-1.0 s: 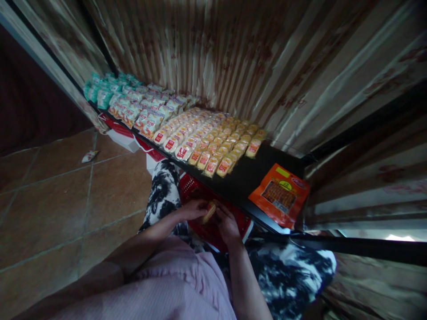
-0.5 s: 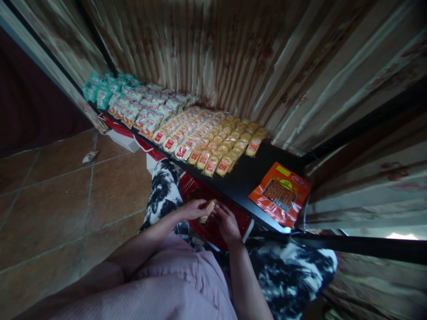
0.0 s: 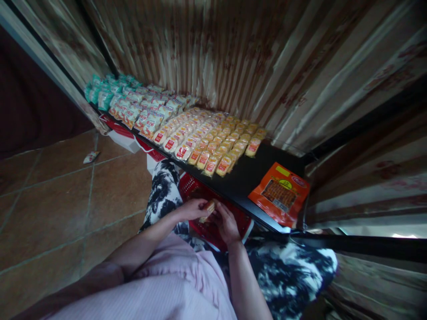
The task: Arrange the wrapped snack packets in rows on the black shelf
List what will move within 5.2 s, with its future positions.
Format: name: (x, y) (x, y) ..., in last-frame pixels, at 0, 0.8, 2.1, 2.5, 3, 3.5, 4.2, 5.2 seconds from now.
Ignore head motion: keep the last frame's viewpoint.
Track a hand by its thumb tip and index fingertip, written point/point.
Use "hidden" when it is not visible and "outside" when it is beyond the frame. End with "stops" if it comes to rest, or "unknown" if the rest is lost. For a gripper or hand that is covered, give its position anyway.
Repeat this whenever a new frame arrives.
left hand: (210, 213)/(211, 206) (212, 211)/(211, 211) (208, 216)/(210, 201) (207, 214)/(209, 200) (205, 209)/(208, 202) (205, 201)/(203, 205) (203, 193)/(201, 207) (204, 199)/(207, 200)
right hand: (217, 204)/(215, 201) (217, 204)/(213, 202) (213, 215)/(211, 204) (212, 215)/(210, 204) (214, 213)/(211, 203) (215, 207)/(209, 204) (208, 211)/(203, 207) (210, 212)/(209, 207)

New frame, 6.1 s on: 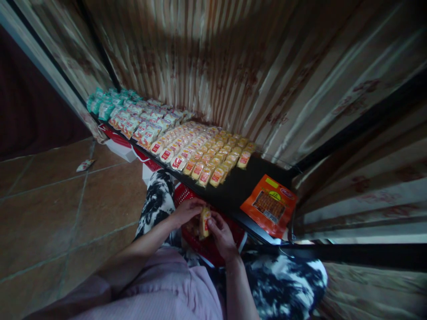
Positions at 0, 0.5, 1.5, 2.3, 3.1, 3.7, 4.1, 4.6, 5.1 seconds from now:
yellow snack packet with red label: (205, 223) (219, 210) (240, 181) (243, 175) (244, 167) stops
left hand: (203, 210)/(206, 207) (210, 208)/(212, 206) (233, 195)/(241, 187) (238, 192)/(241, 180) (241, 186)/(243, 175) (242, 183)/(244, 170) (242, 184)/(244, 170) (243, 184)/(246, 170) (246, 189)/(248, 176)
right hand: (209, 221)/(208, 215) (221, 211)/(223, 207) (242, 185)/(245, 180) (244, 180)/(244, 175) (245, 172)/(248, 167) (245, 169)/(248, 164) (244, 169)/(248, 163) (246, 169)/(251, 164) (250, 175)/(251, 169)

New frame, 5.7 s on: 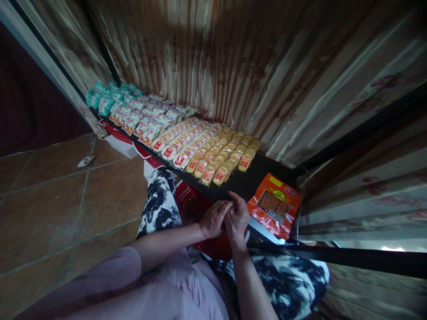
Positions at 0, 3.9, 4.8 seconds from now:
left hand: (230, 220)/(235, 205) (205, 214)/(206, 212) (207, 222)/(214, 212)
right hand: (232, 204)/(230, 195) (210, 215)/(207, 212) (221, 218)/(219, 211)

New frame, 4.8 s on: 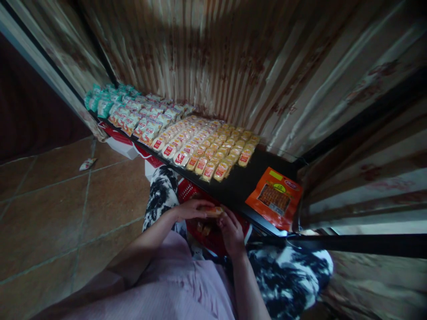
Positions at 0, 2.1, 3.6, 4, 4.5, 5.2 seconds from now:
yellow snack packet with red label: (213, 212) (223, 198) (233, 199) (239, 187) (239, 181) (244, 173)
left hand: (209, 217)/(216, 208) (219, 204)/(214, 202) (224, 208)/(227, 201) (228, 199)/(232, 191) (228, 194)/(235, 184) (242, 191)/(245, 179)
right hand: (224, 213)/(221, 206) (232, 217)/(227, 206) (230, 207)/(229, 203) (236, 195)/(233, 194) (239, 187)/(237, 188) (245, 180)/(243, 179)

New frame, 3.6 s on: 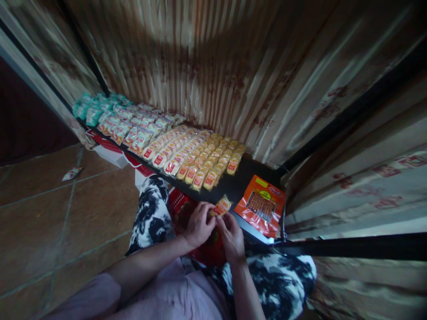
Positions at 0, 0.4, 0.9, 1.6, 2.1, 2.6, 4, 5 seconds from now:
yellow snack packet with red label: (222, 207) (226, 195) (227, 189) (232, 181) (233, 175) (233, 172) stops
left hand: (212, 217)/(215, 210) (216, 208)/(220, 199) (217, 202)/(224, 192) (230, 199)/(232, 187) (235, 200)/(232, 181) (236, 197)/(232, 179) (234, 195)/(234, 178) (233, 194)/(234, 178)
right hand: (218, 216)/(218, 211) (224, 204)/(221, 202) (227, 195)/(225, 196) (233, 187)/(231, 187) (234, 182)/(232, 181) (233, 179)/(232, 177) (235, 177)/(234, 173) (238, 177)/(235, 172)

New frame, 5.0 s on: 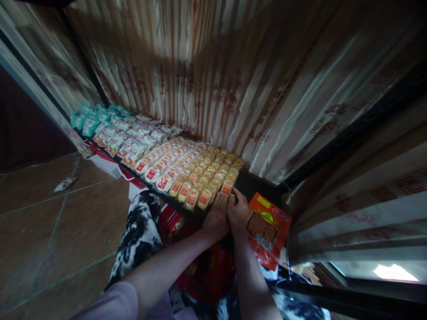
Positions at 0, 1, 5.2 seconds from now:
left hand: (228, 214)/(229, 196) (231, 217)/(233, 206) unknown
right hand: (234, 195)/(231, 188) (235, 203)/(233, 194) (191, 247)/(185, 249)

